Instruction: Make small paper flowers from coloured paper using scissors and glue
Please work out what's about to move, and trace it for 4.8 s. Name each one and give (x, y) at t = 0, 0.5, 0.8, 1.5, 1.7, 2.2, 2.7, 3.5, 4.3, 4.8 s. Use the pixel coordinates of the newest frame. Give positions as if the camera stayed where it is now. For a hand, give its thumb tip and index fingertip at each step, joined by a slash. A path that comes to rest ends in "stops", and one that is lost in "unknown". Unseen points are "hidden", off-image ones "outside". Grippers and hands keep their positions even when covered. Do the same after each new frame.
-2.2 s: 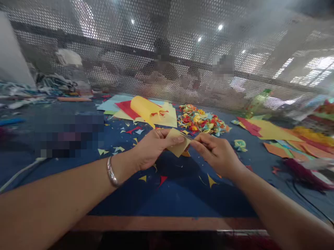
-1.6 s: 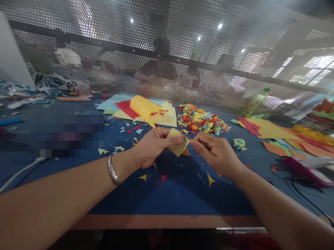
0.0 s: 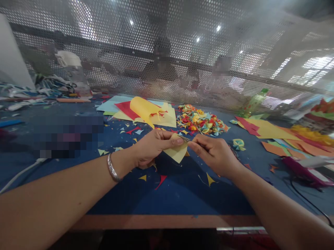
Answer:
small pale yellow paper piece: (177, 149) (177, 152) (177, 152) (176, 153) (175, 153) (156, 146) (145, 140) stops
dark-handled scissors: (186, 139) (185, 140) (185, 141) (184, 142) (184, 141) (191, 137) (193, 134) (193, 146) hidden hidden
left hand: (185, 141)/(187, 144) (185, 144)/(185, 147) (186, 144)/(184, 148) (185, 144)/(186, 148) (186, 145)/(185, 149) (161, 146)/(160, 149) (177, 155)/(175, 153) (186, 142)/(181, 145) (172, 155)/(171, 151) (169, 154)/(168, 156)
right hand: (190, 144)/(198, 154) (189, 145)/(198, 154) (189, 145)/(198, 154) (187, 146)/(197, 155) (187, 146)/(197, 156) (190, 140)/(200, 151) (192, 136)/(200, 146) (191, 149)/(202, 153) (189, 153)/(187, 153) (190, 151)/(187, 150)

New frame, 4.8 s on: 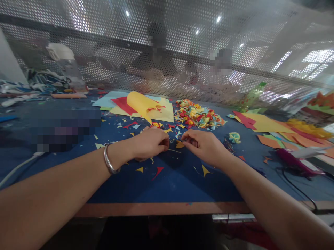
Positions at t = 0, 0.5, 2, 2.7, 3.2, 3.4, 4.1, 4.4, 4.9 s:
thin pale yellow paper strip: (174, 151) (173, 151) (178, 140) (179, 138) (180, 135) (179, 134) (178, 139) stops
left hand: (165, 147)/(165, 150) (164, 148)/(164, 150) (178, 151)/(181, 142) (181, 138)/(180, 133) (183, 134)/(180, 133) (182, 131)/(178, 130) (183, 136)/(174, 135) (183, 138)/(177, 139) (183, 135)/(173, 134)
right hand: (186, 144)/(183, 143) (183, 154)/(184, 155) (184, 144)/(184, 146) (181, 141)/(182, 144) (180, 139)/(183, 142) (180, 139)/(182, 142) (182, 144)/(178, 141) (182, 142)/(181, 142) (181, 144)/(178, 142)

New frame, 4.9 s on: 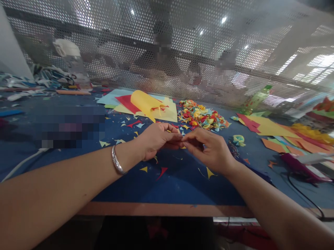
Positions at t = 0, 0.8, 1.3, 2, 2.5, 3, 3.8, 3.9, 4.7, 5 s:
left hand: (188, 136)/(178, 135) (184, 135)/(178, 134) (184, 135)/(177, 134) (186, 140)/(183, 144) (188, 143)/(185, 147) (187, 146)/(184, 150) (188, 155)/(184, 152) (186, 155)/(183, 153) (183, 149)/(182, 150) (185, 137)/(180, 142)

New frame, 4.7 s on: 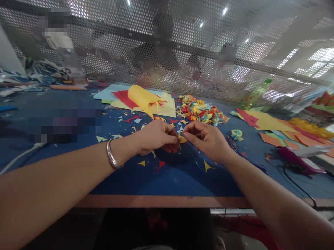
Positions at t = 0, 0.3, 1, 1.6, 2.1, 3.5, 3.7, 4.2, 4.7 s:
left hand: (181, 143)/(180, 144) (183, 131)/(178, 136) (185, 134)/(178, 138) (187, 140)/(180, 143) (190, 145)/(182, 146) (182, 148)/(178, 149) (180, 146)/(177, 150) (181, 144)/(180, 148) (186, 140)/(180, 144)

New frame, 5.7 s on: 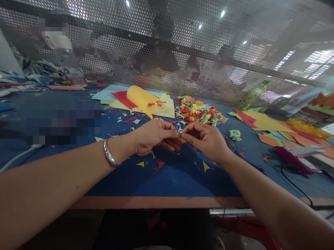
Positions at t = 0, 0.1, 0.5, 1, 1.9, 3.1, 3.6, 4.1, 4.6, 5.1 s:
dark-handled scissors: hidden hidden hidden hidden hidden (193, 141) (193, 141) (187, 137) (187, 134) (193, 133)
thin pale yellow paper strip: (180, 135) (180, 135) (180, 136) (180, 139) (179, 140) (178, 134) (172, 123) (172, 125) (171, 124) (169, 124)
left hand: (185, 134)/(178, 138) (184, 133)/(178, 136) (183, 137)/(179, 139) (185, 139)/(179, 142) (182, 146)/(179, 147) (179, 139)/(178, 132) (173, 121)/(169, 119) (174, 124)/(169, 121) (174, 125)/(169, 124) (171, 125)/(168, 125)
right hand: (181, 136)/(183, 137) (181, 137)/(183, 137) (180, 137)/(183, 137) (180, 139)/(182, 136) (179, 140)/(183, 141) (188, 127)/(190, 130) (191, 132)/(194, 134) (191, 141)/(192, 142) (194, 142)/(193, 143) (199, 139)/(198, 141)

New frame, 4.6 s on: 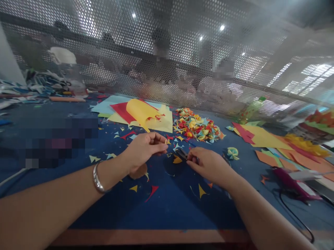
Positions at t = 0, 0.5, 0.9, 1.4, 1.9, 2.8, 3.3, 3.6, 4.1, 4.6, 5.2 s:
dark-handled scissors: (184, 155) (189, 154) (195, 151) (189, 152) (195, 158) stops
thin pale yellow paper strip: (168, 145) (165, 144) (168, 148) (169, 146) (180, 147) (171, 141) stops
thin blue quilling tool: hidden hidden hidden hidden (195, 147) (195, 147) (195, 147) (195, 147) (195, 147) (195, 147) (203, 142)
left hand: (170, 146)/(166, 144) (167, 146)/(165, 145) (169, 149)/(165, 146) (170, 149)/(167, 145) (182, 149)/(178, 144) (173, 143)/(169, 139) stops
right hand: (191, 162)/(190, 163) (196, 159)/(195, 161) (199, 150)/(201, 152) (194, 153)/(194, 155) (203, 155)/(204, 158) (235, 172)/(233, 167) (233, 162)/(230, 160) (215, 150)/(213, 153) (186, 152)/(184, 156) (201, 147)/(201, 148) (201, 143)/(202, 145)

